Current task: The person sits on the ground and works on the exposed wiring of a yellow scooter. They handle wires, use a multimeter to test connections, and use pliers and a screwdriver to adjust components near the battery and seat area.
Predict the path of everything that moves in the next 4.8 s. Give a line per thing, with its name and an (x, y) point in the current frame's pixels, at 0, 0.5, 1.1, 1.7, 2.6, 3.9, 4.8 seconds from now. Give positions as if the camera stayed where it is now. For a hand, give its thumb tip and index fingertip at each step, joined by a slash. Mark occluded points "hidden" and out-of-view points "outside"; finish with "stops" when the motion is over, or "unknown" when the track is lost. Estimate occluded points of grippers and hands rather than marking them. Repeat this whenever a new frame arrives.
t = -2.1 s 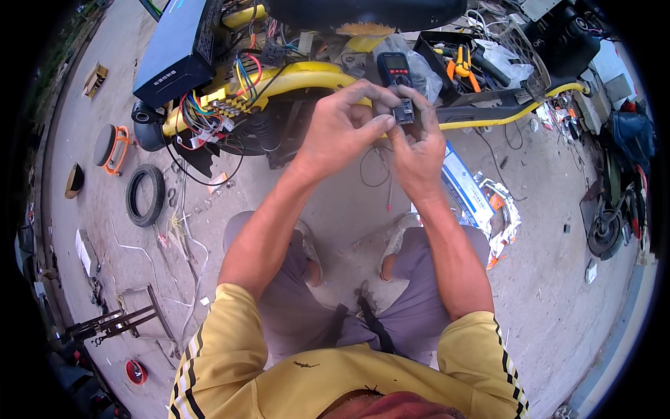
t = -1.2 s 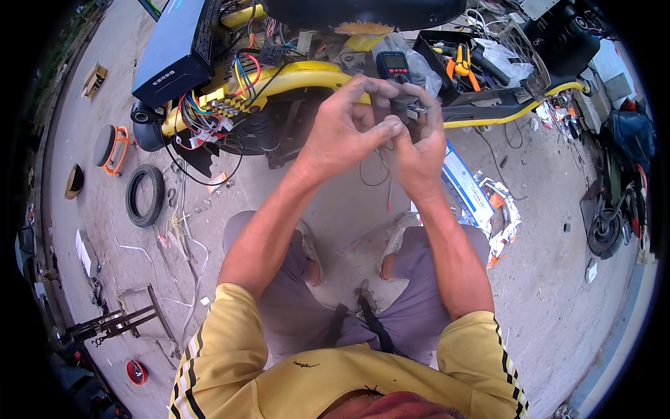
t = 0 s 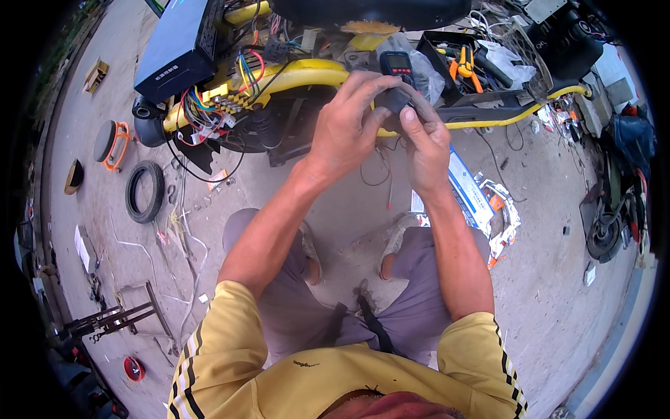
small black relay: (394, 102) (400, 98) (389, 99) (388, 102) (389, 101) (425, 85) (417, 83)
left hand: (383, 112)/(394, 82) (385, 111)/(388, 83) (383, 105)/(387, 80) (373, 97)/(377, 89) (377, 110)/(378, 98) (381, 145)/(378, 137) (409, 100)/(433, 120)
right hand: (407, 108)/(398, 87) (399, 115)/(405, 88) (392, 114)/(404, 88) (385, 118)/(397, 98) (397, 108)/(402, 99) (427, 91)/(434, 88) (400, 117)/(402, 87)

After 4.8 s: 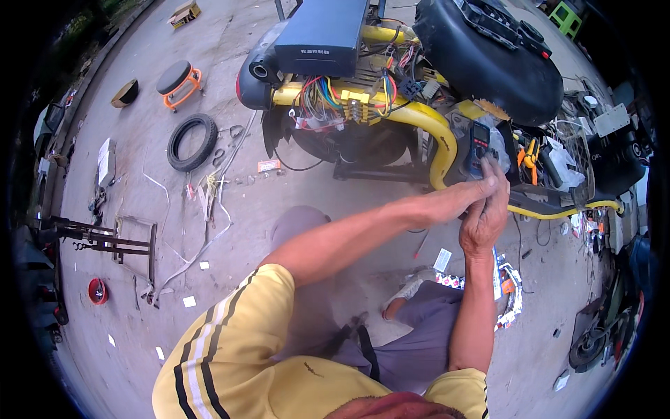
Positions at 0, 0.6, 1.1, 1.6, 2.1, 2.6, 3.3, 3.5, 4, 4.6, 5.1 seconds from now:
left hand: (491, 174)/(496, 195) (460, 141)/(483, 163) (465, 146)/(482, 167) (465, 151)/(477, 169) (465, 152)/(476, 170) (466, 152)/(475, 169) (465, 155)/(474, 171) stops
right hand: (480, 185)/(488, 161) (411, 208)/(445, 165) (412, 204)/(450, 165) (413, 205)/(451, 166) (413, 205)/(451, 166) stops

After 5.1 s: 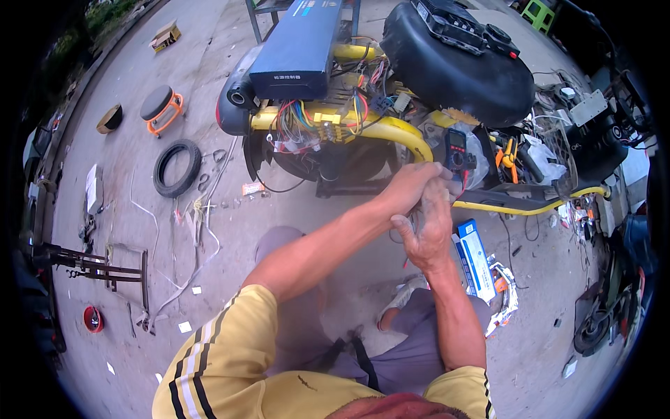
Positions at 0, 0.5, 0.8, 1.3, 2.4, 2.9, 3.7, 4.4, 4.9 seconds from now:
left hand: (436, 165)/(447, 177) (434, 162)/(446, 177) (434, 162)/(445, 176) (434, 164)/(445, 177) (433, 164)/(444, 177) (435, 164)/(444, 180) (434, 165)/(441, 183) (232, 268)/(233, 265) (268, 331)/(265, 332)
right hand: (390, 218)/(424, 179) (389, 217)/(422, 178) (388, 217)/(421, 178) (386, 217)/(419, 184) (388, 217)/(421, 180) (387, 217)/(421, 180) (388, 217)/(421, 178) (465, 211)/(474, 197) (422, 217)/(431, 215)

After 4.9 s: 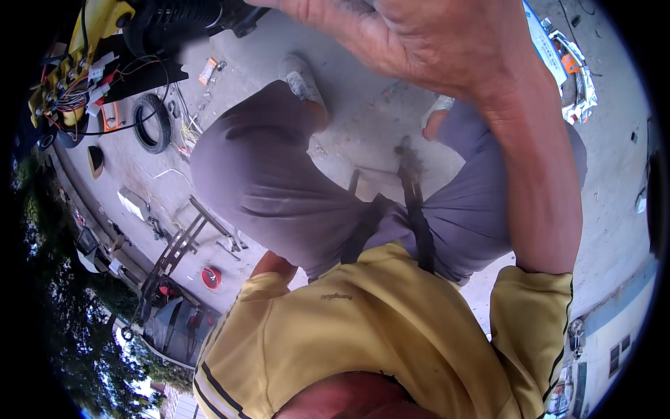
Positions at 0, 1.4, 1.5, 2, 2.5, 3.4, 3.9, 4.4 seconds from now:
left hand: (313, 188)/(312, 190) (225, 153)/(224, 145) (210, 152)/(206, 144) (207, 112)/(195, 107) (229, 83)/(215, 76) (241, 78)/(229, 67) (258, 73)/(242, 57) (256, 77)/(236, 60)

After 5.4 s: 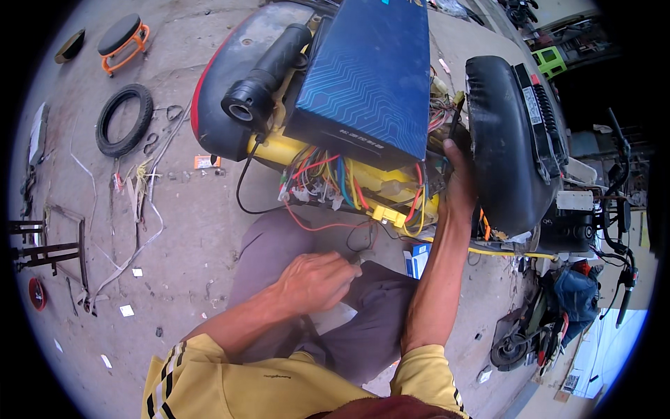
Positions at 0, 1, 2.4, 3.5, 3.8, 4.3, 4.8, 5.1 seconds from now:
black connector block with wires: (428, 178) (428, 178) (428, 178) (428, 178) (434, 168) (446, 152) (454, 162) (447, 182)
left hand: (346, 282)/(355, 272) (345, 281)/(353, 273) (338, 274)/(347, 269) (407, 250)/(447, 232) (416, 201)/(443, 162) (435, 153)/(448, 126) (453, 164)/(448, 137) (436, 204)/(451, 183)
right hand: (445, 142)/(467, 129) (449, 145)/(458, 139) (450, 142)/(456, 136) (436, 140)/(447, 131) (435, 137)/(445, 127) (434, 125)/(443, 116) (435, 126)/(442, 118) (434, 132)/(441, 123)

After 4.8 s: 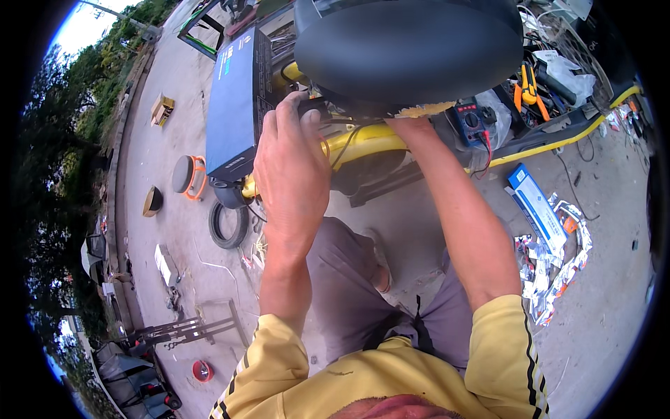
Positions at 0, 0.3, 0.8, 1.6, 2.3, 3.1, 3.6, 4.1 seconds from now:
black connector block with wires: (313, 110) (338, 122) (375, 142) (390, 139) (384, 148) (376, 155) stops
left hand: (311, 113)/(300, 100) (352, 144)/(327, 124) (389, 146)/(355, 127) (403, 149)/(378, 123) (380, 157)/(379, 128) (361, 158)/(383, 133) stops
right hand: (361, 74)/(365, 61) (366, 79)/(369, 65) (380, 89)/(382, 77) (395, 87)/(396, 81) (402, 83)/(400, 81) unknown

